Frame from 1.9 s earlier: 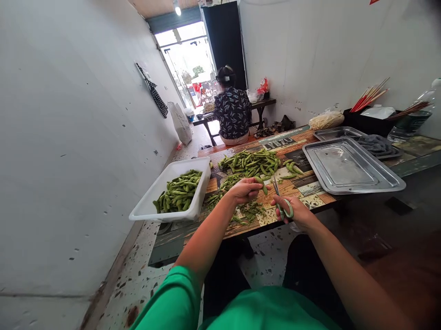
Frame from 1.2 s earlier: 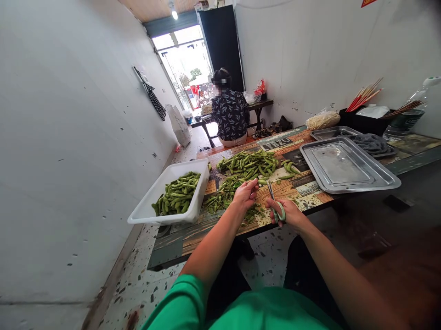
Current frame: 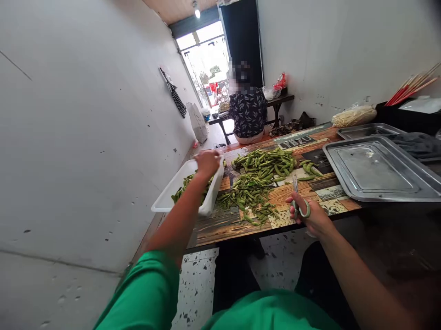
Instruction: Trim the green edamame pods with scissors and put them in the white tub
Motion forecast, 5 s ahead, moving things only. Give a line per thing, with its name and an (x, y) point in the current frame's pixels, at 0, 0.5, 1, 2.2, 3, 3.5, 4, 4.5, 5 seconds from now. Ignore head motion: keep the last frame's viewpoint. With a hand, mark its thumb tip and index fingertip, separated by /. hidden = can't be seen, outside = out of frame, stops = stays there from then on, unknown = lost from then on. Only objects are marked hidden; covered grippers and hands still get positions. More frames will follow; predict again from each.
scissors with pale green handles: (298, 199) (301, 200) (289, 202) (300, 198) (291, 201) (289, 201) (288, 202) (294, 203) (336, 197)
left hand: (223, 159)/(223, 160) (277, 181)/(277, 182) (282, 190)/(279, 192) (274, 170)/(277, 168) (281, 186)/(278, 190) (276, 181)/(270, 185) (275, 178)/(269, 182) (279, 174)/(276, 178) (309, 181)/(307, 178)
right hand: (290, 193)/(288, 202) (290, 194)/(291, 204) (277, 201)/(285, 208) (296, 188)/(291, 199) (280, 196)/(283, 205) (279, 195)/(282, 205) (280, 194)/(280, 205) (287, 191)/(286, 205) (332, 186)/(321, 196)

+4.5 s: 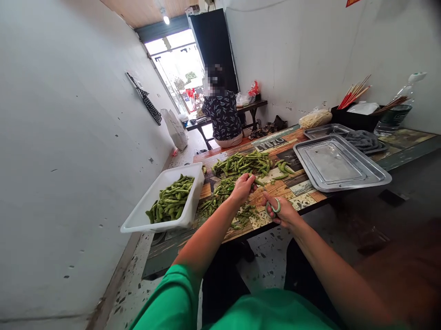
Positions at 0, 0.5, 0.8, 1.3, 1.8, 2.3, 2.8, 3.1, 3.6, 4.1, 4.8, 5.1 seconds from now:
scissors with pale green handles: (270, 202) (305, 191) (294, 195) (268, 200) (264, 200) (263, 200) (262, 202) (268, 198) (270, 195) (271, 196) (263, 201) (266, 197)
green edamame pod: hidden hidden (273, 179) (258, 187) (251, 182) (255, 184) hidden hidden hidden hidden hidden hidden
left hand: (255, 175)/(253, 179) (284, 178)/(282, 176) (277, 178)/(273, 182) (259, 188)/(254, 192) (253, 183)/(248, 186) (255, 180)/(246, 184) (221, 179)/(221, 179) (189, 177)/(185, 168) (251, 189)/(253, 180) (256, 189)/(257, 188) (250, 192)/(251, 193) (249, 177)/(246, 179)
right hand: (263, 191)/(264, 204) (300, 182)/(294, 192) (287, 185)/(285, 198) (258, 197)/(262, 206) (253, 198)/(258, 206) (254, 192)/(255, 203) (253, 197)/(257, 206) (258, 191)/(260, 200) (262, 191)/(263, 199) (261, 192)/(263, 200) (254, 204)/(260, 209) (255, 196)/(259, 204)

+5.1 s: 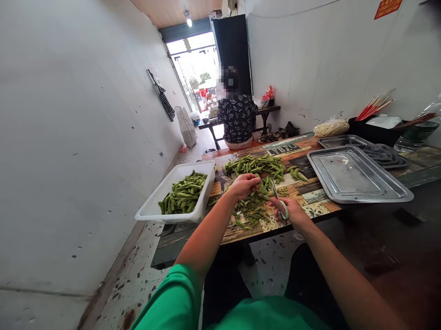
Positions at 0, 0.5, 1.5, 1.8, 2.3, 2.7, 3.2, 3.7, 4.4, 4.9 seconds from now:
scissors with pale green handles: (279, 201) (277, 202) (292, 203) (281, 202) (278, 202) (281, 200) (277, 203) (276, 206) (290, 198) (291, 199)
green edamame pod: hidden hidden hidden (265, 182) (265, 186) (263, 179) (260, 180) (255, 180) hidden hidden
left hand: (263, 180)/(259, 181) (265, 185)/(256, 185) (266, 191)/(266, 189) (264, 181)/(263, 180) (266, 189)/(268, 186) (264, 180)/(264, 180) (259, 175)/(258, 178) (258, 180)/(259, 181) (231, 179)/(232, 175) (271, 191)/(271, 191)
right hand: (269, 199)/(271, 207) (269, 196)/(269, 206) (283, 195)/(283, 204) (270, 199)/(274, 206) (267, 203)/(273, 209) (272, 197)/(274, 207) (269, 196)/(268, 208) (267, 196)/(269, 209) (285, 191)/(281, 199) (285, 192)/(281, 199)

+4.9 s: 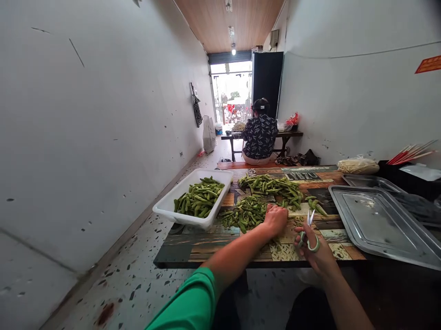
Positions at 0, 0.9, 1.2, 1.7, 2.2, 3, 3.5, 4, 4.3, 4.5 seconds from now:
scissors with pale green handles: (309, 232) (300, 231) (299, 227) (303, 235) (300, 233) (298, 229) (306, 227) (303, 229) (296, 228) (292, 230)
green edamame pod: hidden (282, 204) (289, 207) (292, 216) (289, 207) (289, 212) hidden hidden hidden hidden
left hand: (286, 218)/(286, 217) (285, 205)/(286, 203) (291, 210)/(292, 210) (292, 217)/(293, 218) (288, 203)/(282, 204) (292, 210)/(282, 209) (276, 199)/(275, 196) (284, 203)/(282, 203) (285, 208)/(281, 211) (285, 214)/(279, 215)
right hand: (303, 222)/(297, 229) (288, 226)/(290, 232) (287, 228)/(292, 232) (289, 234)/(297, 242) (288, 224)/(290, 231) (284, 224)/(289, 234) (299, 219)/(297, 228) (294, 221)/(295, 230) (284, 224)/(288, 232) (280, 225)/(285, 232)

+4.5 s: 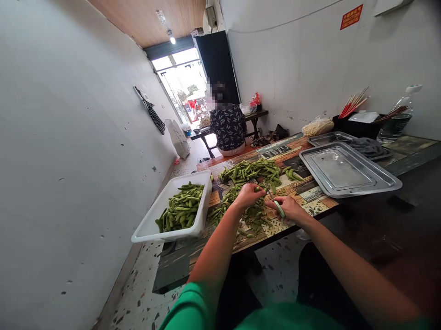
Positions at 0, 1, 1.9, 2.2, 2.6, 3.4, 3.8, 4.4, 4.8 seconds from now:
scissors with pale green handles: (276, 204) (275, 201) (281, 204) (274, 206) (271, 207) (270, 207) (287, 200) (286, 206) (287, 206)
green edamame pod: (265, 191) (255, 188) hidden hidden hidden hidden hidden hidden hidden
left hand: (266, 192)/(262, 195) (250, 184)/(250, 188) (256, 192)/(254, 192) (258, 195)/(257, 194) (258, 199)/(256, 198) (266, 195)/(262, 197) (196, 181)/(186, 173) (268, 195)/(266, 195) (258, 192)/(263, 189)
right hand: (265, 204)/(271, 208) (265, 198)/(270, 207) (270, 203)/(274, 209) (264, 208)/(271, 214) (262, 208)/(270, 215) (258, 207)/(264, 214) (280, 194)/(280, 203) (275, 201)/(278, 209) (276, 201)/(280, 209)

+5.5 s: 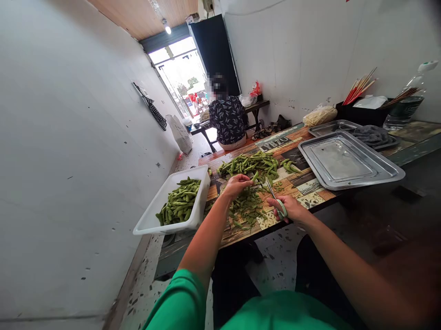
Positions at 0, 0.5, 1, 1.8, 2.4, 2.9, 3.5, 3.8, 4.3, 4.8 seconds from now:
scissors with pale green handles: (276, 200) (272, 200) (269, 199) (272, 201) (294, 194) (287, 198) (275, 202) (275, 200) (274, 205) (277, 207)
green edamame pod: hidden hidden hidden hidden hidden (269, 183) (260, 186) (260, 187) (259, 193) (261, 192)
left hand: (254, 181)/(251, 181) (251, 185)/(253, 184) (256, 181)/(254, 181) (261, 188)/(262, 195) (273, 181)/(267, 182) (268, 188)/(268, 186) (262, 183)/(260, 184) (259, 183)/(261, 188) (266, 190)/(266, 198) (269, 193)/(266, 200)
right hand: (265, 198)/(270, 205) (259, 197)/(265, 205) (258, 197)/(266, 205) (261, 201)/(268, 208) (283, 189)/(286, 197) (274, 196)/(280, 204) (263, 200)/(272, 208) (263, 201)/(271, 206) (265, 207)/(275, 214) (267, 204)/(275, 215)

